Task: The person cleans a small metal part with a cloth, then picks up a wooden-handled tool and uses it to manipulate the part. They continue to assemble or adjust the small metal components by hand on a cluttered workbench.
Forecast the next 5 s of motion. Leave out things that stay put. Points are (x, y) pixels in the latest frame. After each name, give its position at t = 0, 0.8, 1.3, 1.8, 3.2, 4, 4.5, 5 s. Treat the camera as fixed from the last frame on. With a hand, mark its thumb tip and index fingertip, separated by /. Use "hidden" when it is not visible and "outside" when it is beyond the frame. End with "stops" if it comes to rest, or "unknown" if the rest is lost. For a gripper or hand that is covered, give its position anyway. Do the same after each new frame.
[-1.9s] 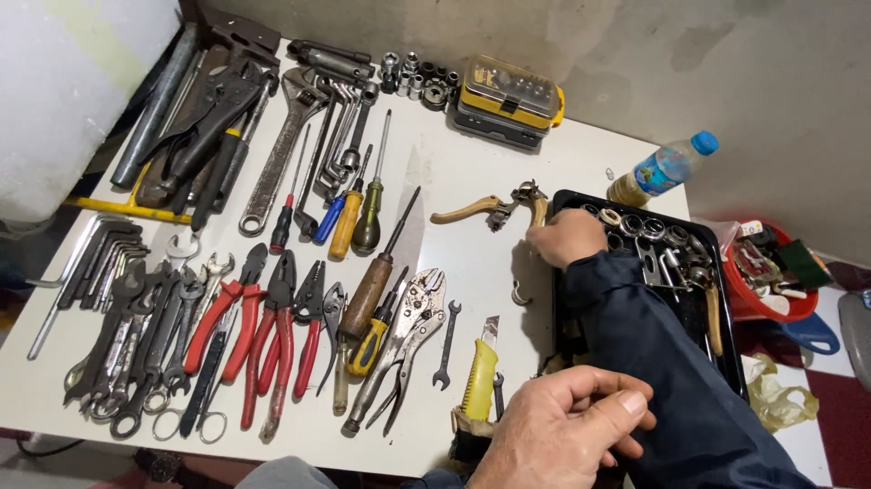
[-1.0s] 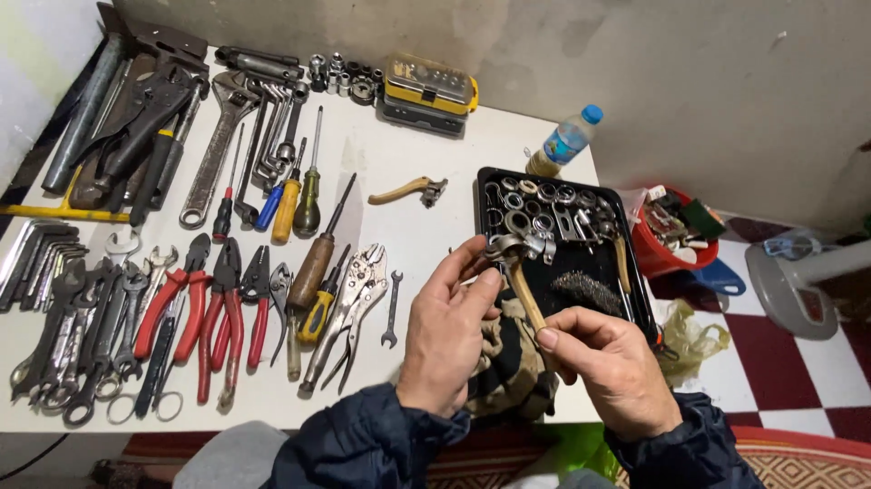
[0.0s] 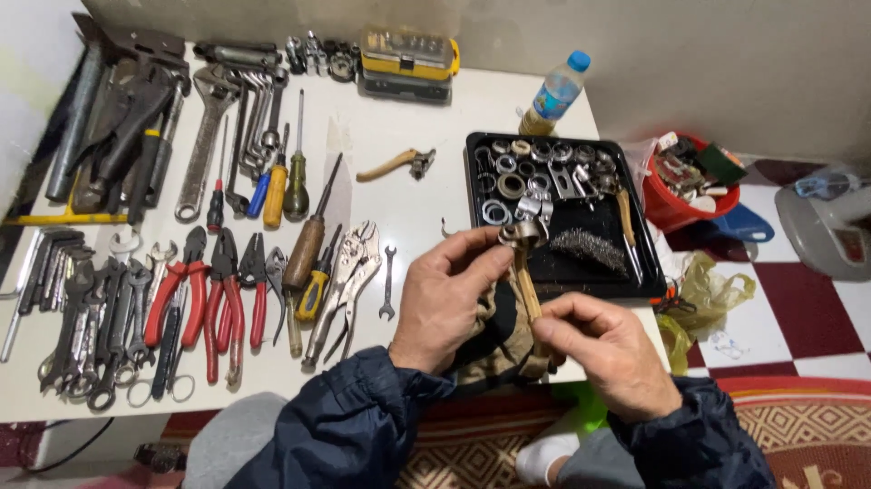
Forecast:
tan-handled brake lever with metal clamp: (523, 269) (498, 265) (506, 262) (514, 254) (466, 259) (442, 256) (428, 263) (475, 294)
black and beige striped cloth: (501, 333) (515, 327) (539, 309) (738, 279) hidden (612, 322) stops
small amber-handled screwdriver: (645, 302) (645, 302) (645, 302) (645, 302) hidden (476, 318) (465, 304) hidden
left hand: (505, 260)/(507, 235) (493, 252)/(496, 228) (500, 252)/(502, 227) (506, 246)/(507, 217) (462, 245)/(463, 221) (435, 245)/(435, 223) (414, 228)/(417, 216) (470, 259)/(473, 249)
right hand: (546, 331)/(535, 331) (547, 339)/(543, 310) (568, 306)/(573, 295) (844, 273)/(795, 247) (594, 314)/(594, 301) (474, 315)/(481, 308) (466, 305)/(474, 305) (511, 255)/(501, 238)

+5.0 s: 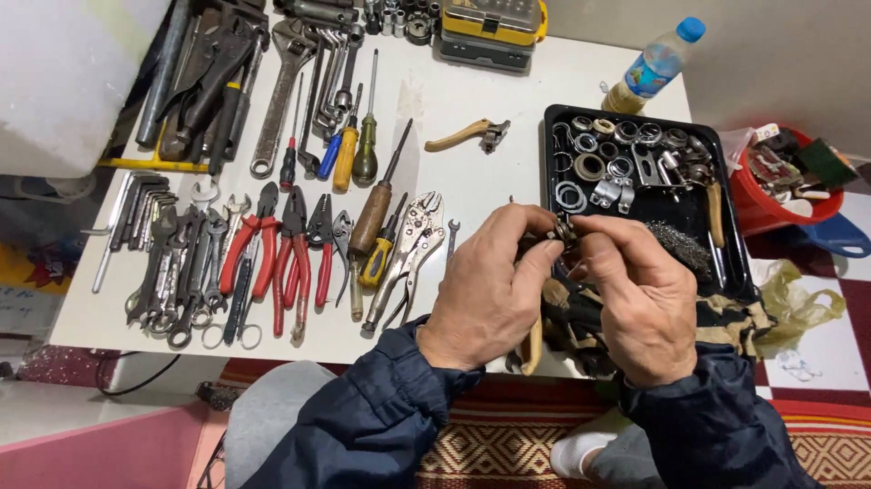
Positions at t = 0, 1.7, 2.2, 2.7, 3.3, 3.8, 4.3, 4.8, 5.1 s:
tan-handled brake lever with metal clamp: (547, 278) hidden hidden hidden (608, 262) (602, 287) (606, 277) (600, 291) (596, 297)
left hand: (551, 241)/(553, 230) (480, 277)/(474, 272) unknown

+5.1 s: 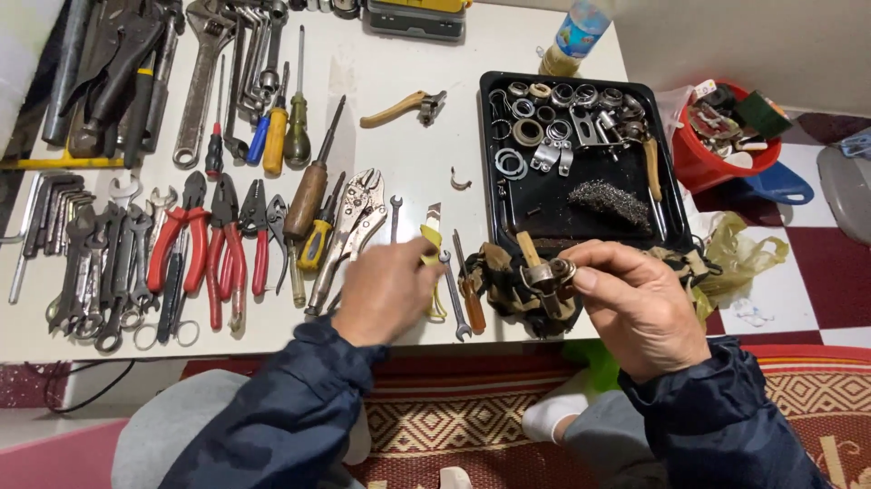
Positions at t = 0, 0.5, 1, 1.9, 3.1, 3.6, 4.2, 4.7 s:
small open-ended steel wrench: (455, 296) (455, 296) (437, 282) (435, 268) (516, 288) (540, 287) (531, 284) (528, 287)
left hand: (438, 263)/(432, 252) (473, 329)/(463, 327) (441, 323)/(439, 315) (439, 293)/(437, 302) (498, 278)/(513, 254) (506, 298)/(530, 244) (514, 293)/(527, 248) (514, 292)/(529, 251)
right hand: (588, 277)/(570, 260) (587, 277)/(576, 258) (583, 275)/(571, 259) (568, 282)/(557, 267) (546, 272)/(551, 263) stops

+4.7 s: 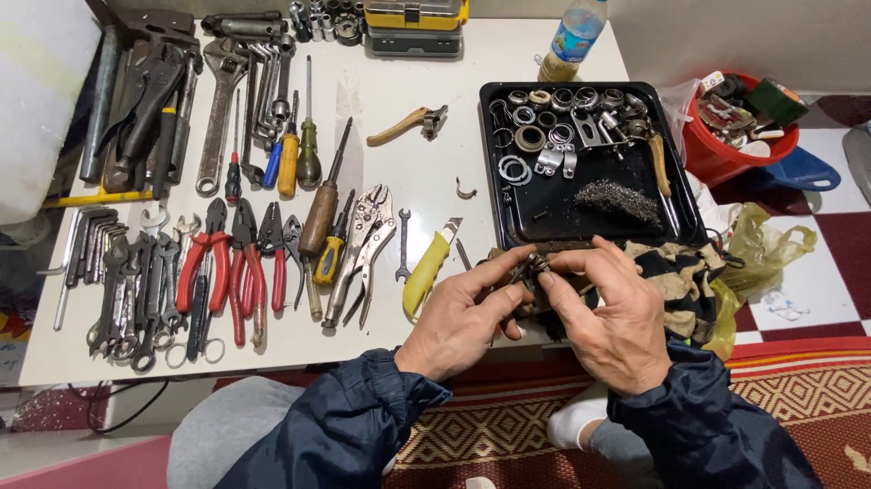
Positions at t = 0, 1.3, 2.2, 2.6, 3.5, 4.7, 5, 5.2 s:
tan-handled brake lever with metal clamp: (542, 266) (526, 275) (533, 263) (517, 259) (498, 244) (354, 172) (380, 183) (390, 175)
small open-ended steel wrench: (510, 281) hidden hidden hidden (425, 304) (328, 270) (336, 279) (348, 270)
left hand: (516, 291)/(529, 251) (504, 279)/(517, 269) (504, 278)/(512, 272) (492, 280)/(503, 268) (436, 243)/(450, 232) (311, 189)/(330, 180) (325, 195)/(342, 182) (332, 192)/(355, 179)
right hand: (544, 273)/(550, 266) (529, 291)/(528, 271) (528, 291)/(525, 272) (522, 291)/(518, 270) (515, 249)/(554, 191) (437, 267)/(437, 261) (412, 265)/(408, 262) (408, 259)/(407, 261)

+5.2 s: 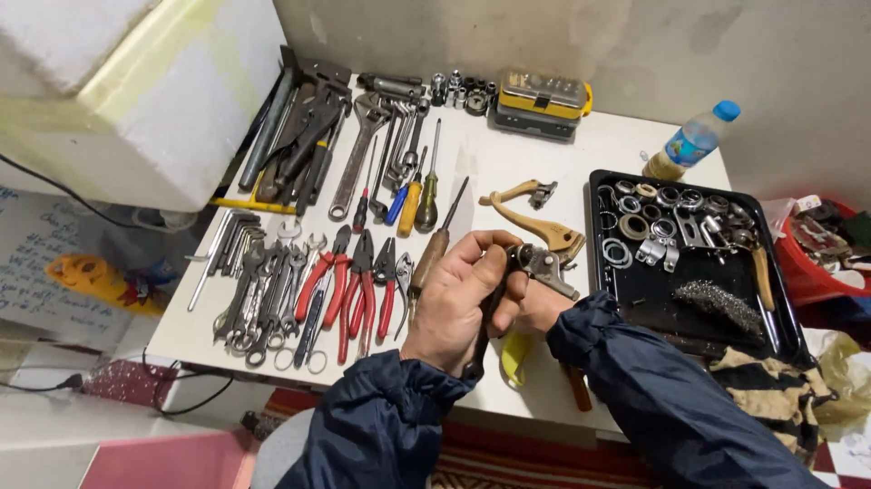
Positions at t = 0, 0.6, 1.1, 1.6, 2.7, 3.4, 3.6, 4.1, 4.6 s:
tan-handled brake lever with metal clamp: (547, 242) (549, 235) (539, 229) (560, 235) (609, 259) (614, 260) (611, 260) (626, 264) (620, 263)
small open-ended steel wrench: (490, 315) (502, 317) (509, 315) (553, 306) hidden hidden hidden hidden hidden
small open-ended steel wrench: hidden hidden hidden (594, 330) (650, 370) (639, 362) (642, 366) (654, 367) (659, 367)
left hand: (495, 247)/(511, 239) (502, 244)/(517, 238) (507, 244)/(518, 239) (548, 274)/(554, 257) (585, 316)/(612, 293) (592, 301)/(597, 287) (595, 307)/(594, 289) (613, 316)/(620, 289) (616, 320)/(621, 295)
right hand: (506, 315)/(507, 317) (516, 327)/(514, 330) (542, 293)/(523, 303) (607, 340)/(589, 324) (644, 329)/(607, 306) (630, 337)/(610, 297) (635, 334)/(614, 295) (646, 332)/(620, 298) (649, 334)/(630, 295)

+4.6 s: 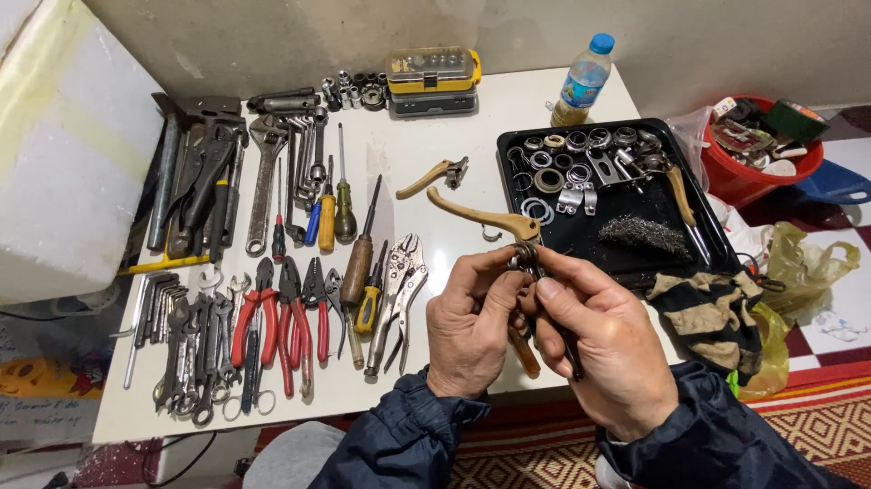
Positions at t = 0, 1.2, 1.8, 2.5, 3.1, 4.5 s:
tan-handled brake lever with metal clamp: (508, 224) (504, 238) (510, 250) (510, 250) (512, 263) (520, 271)
small open-ended steel wrench: hidden (513, 322) (513, 338) (518, 336) (516, 343) hidden
small open-ended steel wrench: (558, 319) (538, 309) (539, 308) (539, 308) (537, 311) (559, 329)
right hand: (549, 288)/(531, 251) (538, 293)/(528, 259) (545, 291)/(532, 260) (544, 293)/(532, 263) (546, 295)/(532, 268) (556, 312)/(532, 286)

